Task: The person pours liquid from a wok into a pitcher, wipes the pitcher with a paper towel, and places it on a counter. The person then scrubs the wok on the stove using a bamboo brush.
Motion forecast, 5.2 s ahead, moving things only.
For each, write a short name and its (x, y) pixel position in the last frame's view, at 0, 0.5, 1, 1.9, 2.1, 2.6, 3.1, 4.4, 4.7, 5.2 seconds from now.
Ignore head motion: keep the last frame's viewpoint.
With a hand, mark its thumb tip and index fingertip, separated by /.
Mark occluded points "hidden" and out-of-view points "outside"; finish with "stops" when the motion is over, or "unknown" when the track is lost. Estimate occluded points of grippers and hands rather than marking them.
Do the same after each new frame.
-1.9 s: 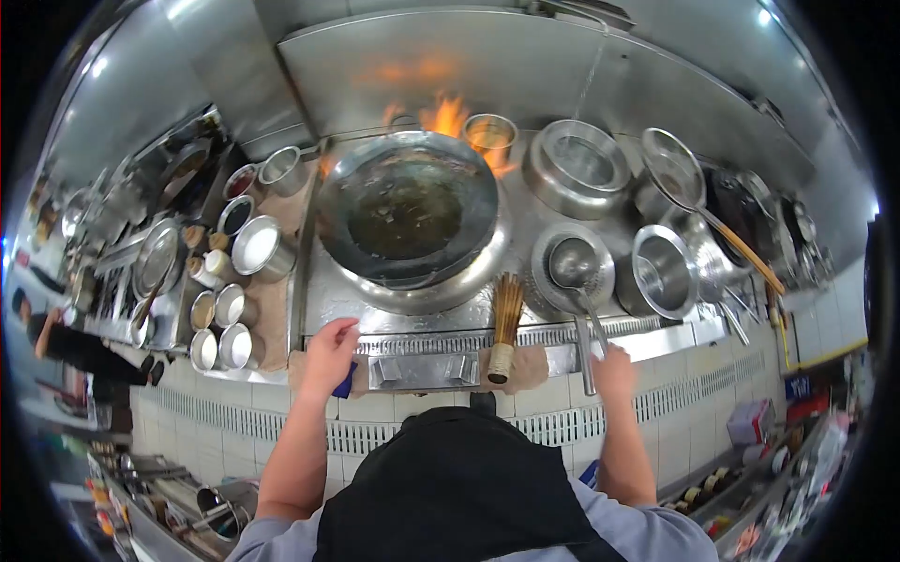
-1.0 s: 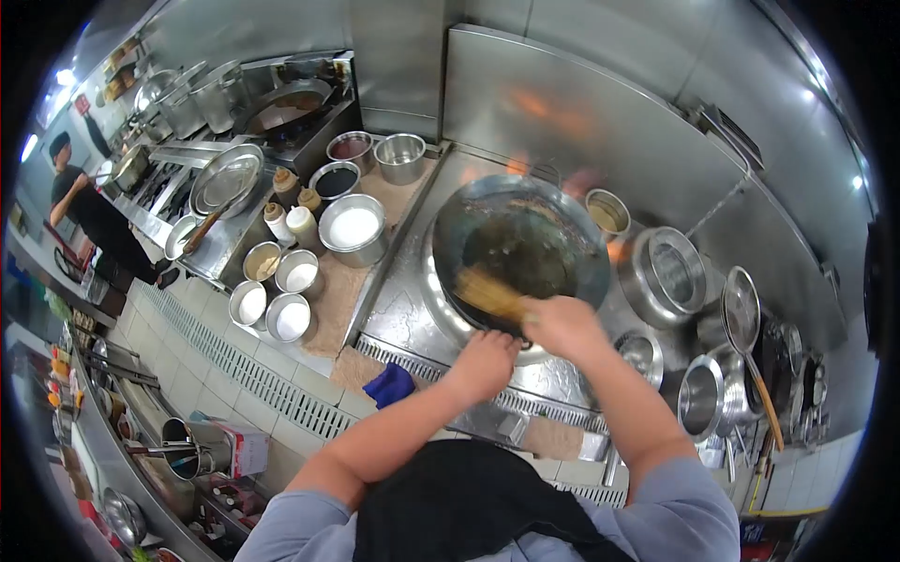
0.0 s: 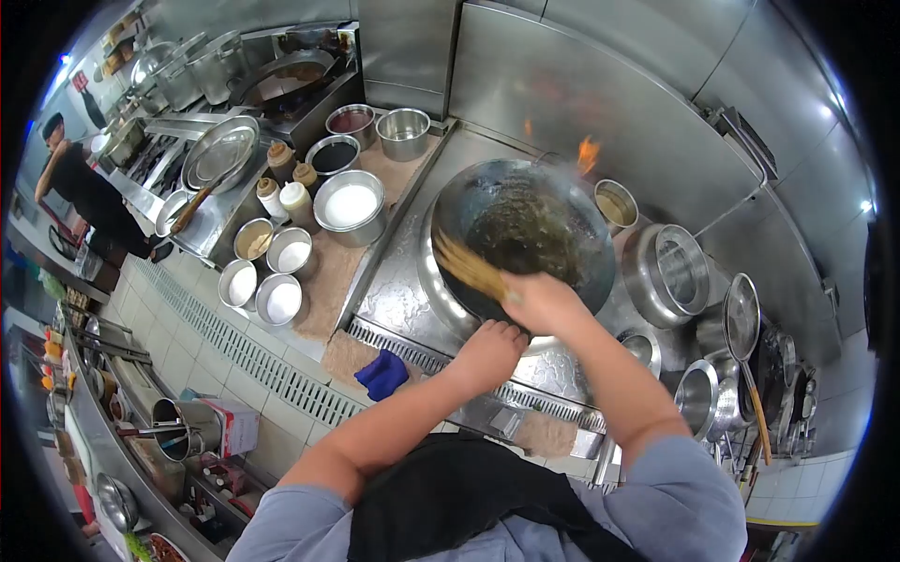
bamboo wok brush: (485, 277) (543, 276) (576, 239) (501, 237) (523, 205) (471, 261) (488, 283) (525, 277) (595, 230) (568, 252)
left hand: (518, 351)/(516, 344) (530, 348)/(514, 350) (526, 345)/(509, 348) (523, 344)/(506, 346) (523, 347)/(507, 348) (522, 342)/(505, 341) (521, 347)/(504, 347) (511, 350)/(508, 343) (501, 359)/(512, 335) (510, 354)/(512, 344)
right hand: (517, 298)/(513, 279) (557, 294)/(561, 289) (581, 256)/(588, 250) (514, 256)/(519, 250) (523, 235)/(526, 230) (495, 273)/(497, 255) (517, 286)/(506, 262) (546, 303)/(547, 297) (601, 278)/(601, 253) (596, 271)/(601, 267)

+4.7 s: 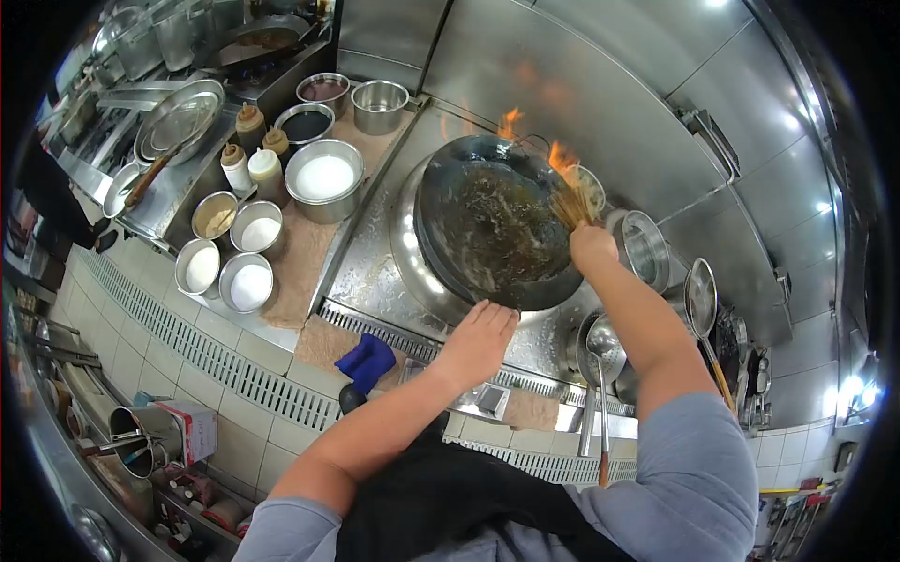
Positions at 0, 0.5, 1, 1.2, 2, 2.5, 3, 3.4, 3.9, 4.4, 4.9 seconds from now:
black wok: (502, 222) (503, 222) (514, 222) (514, 223) (524, 222) (520, 226) (514, 225) (511, 223) (508, 221) stops
bamboo wok brush: (575, 212) (557, 231) (524, 237) (563, 217) (483, 215) (503, 175) (507, 198) (551, 207) (553, 196) (567, 249) (578, 246)
left hand: (504, 337)/(513, 311) (512, 331)/(511, 321) (520, 322)/(504, 322) (517, 323)/(500, 323) (515, 320)/(501, 320) (515, 321)/(502, 319) (513, 323)/(500, 320) (514, 325)/(508, 319) (502, 325)/(503, 317) (512, 335)/(517, 317) (508, 340)/(517, 314)
right hand: (583, 257)/(583, 233) (589, 250)/(591, 246) (547, 256)/(550, 253) (573, 231)/(576, 237) (500, 236)/(501, 229) (504, 212)/(508, 205) (509, 226)/(511, 214) (563, 231)/(562, 229) (562, 227)/(566, 216) (582, 269)/(584, 247) (597, 289)/(595, 268)

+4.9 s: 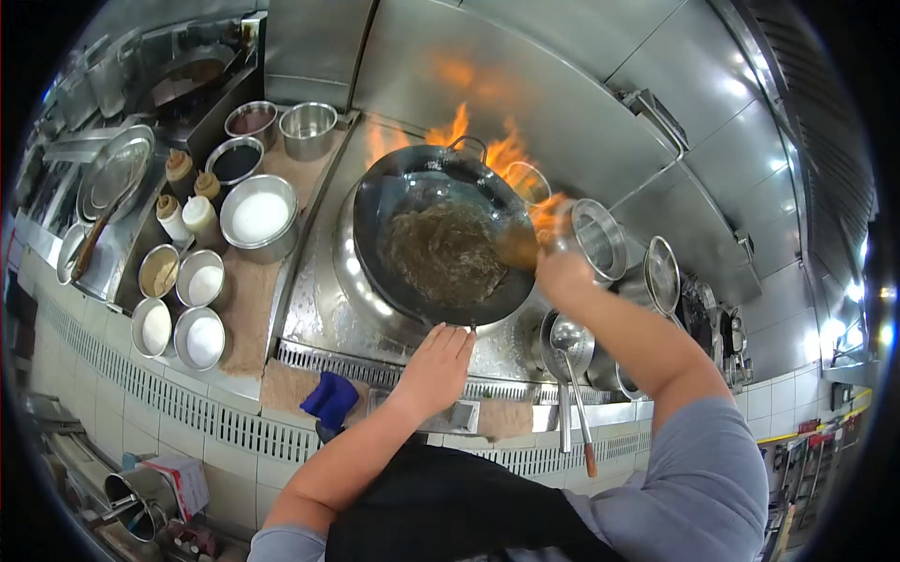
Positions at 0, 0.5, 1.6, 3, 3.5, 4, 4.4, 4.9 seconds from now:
black wok: (444, 235) (446, 235) (462, 240) (454, 232) (454, 232) (462, 234) (463, 235) (469, 240)
bamboo wok brush: (526, 250) (501, 293) (435, 259) (445, 208) (464, 191) (530, 211) (505, 290) (443, 272)
left hand: (466, 362)/(471, 333) (468, 362)/(473, 334) (459, 361)/(462, 336) (463, 332)/(445, 335) (461, 332)/(443, 340) (448, 350)/(456, 327) (443, 355)/(452, 326) (436, 352)/(451, 329)
right hand: (552, 291)/(547, 269) (545, 309)/(536, 291) (458, 293)/(443, 259) (466, 239)/(461, 218) (476, 231)/(477, 210) (532, 252)/(531, 232) (514, 311)/(504, 280) (454, 306)/(450, 285)

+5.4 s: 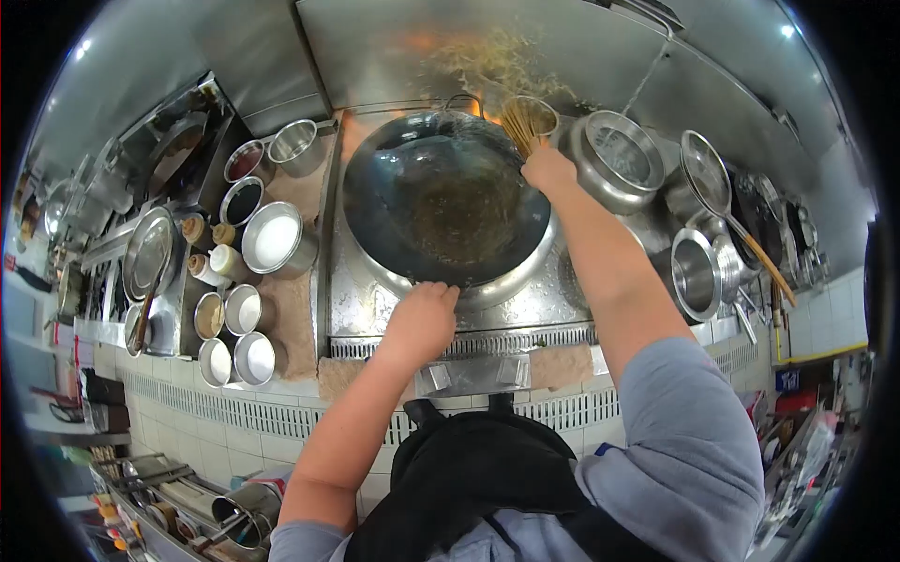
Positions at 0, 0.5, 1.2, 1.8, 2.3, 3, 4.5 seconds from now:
black wok: (447, 200) (445, 248) (549, 280) (604, 275) (511, 289) (437, 241) (643, 329)
bamboo wok brush: (527, 138) (520, 305) (525, 331) (531, 331) (573, 305) (570, 321) (570, 321)
left hand: (447, 309)/(452, 289) (450, 344)/(421, 340) (485, 376)/(454, 367) (515, 373)/(496, 365) (481, 365)/(445, 357) (536, 287)/(518, 290) (694, 389)/(692, 375)
right hand: (534, 161)/(538, 137) (551, 367)/(553, 317) (545, 394)/(555, 349) (537, 391)/(553, 351) (569, 351)/(587, 322) (580, 424)/(608, 396) (686, 465)/(704, 446)

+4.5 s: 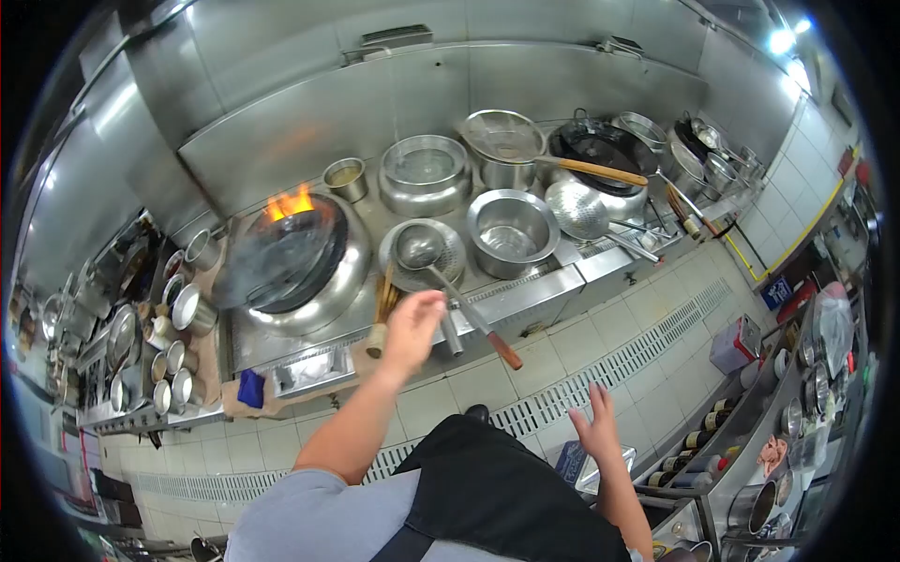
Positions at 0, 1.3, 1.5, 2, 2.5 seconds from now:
left hand: (441, 306)/(442, 296) (701, 299)/(697, 294) (712, 296)/(708, 293) (752, 282)/(751, 282) (706, 308)/(705, 307)
right hand: (571, 416)/(591, 386) (700, 403)/(702, 406) (707, 397)/(706, 401) (743, 406)/(741, 415) (676, 449)/(666, 460)

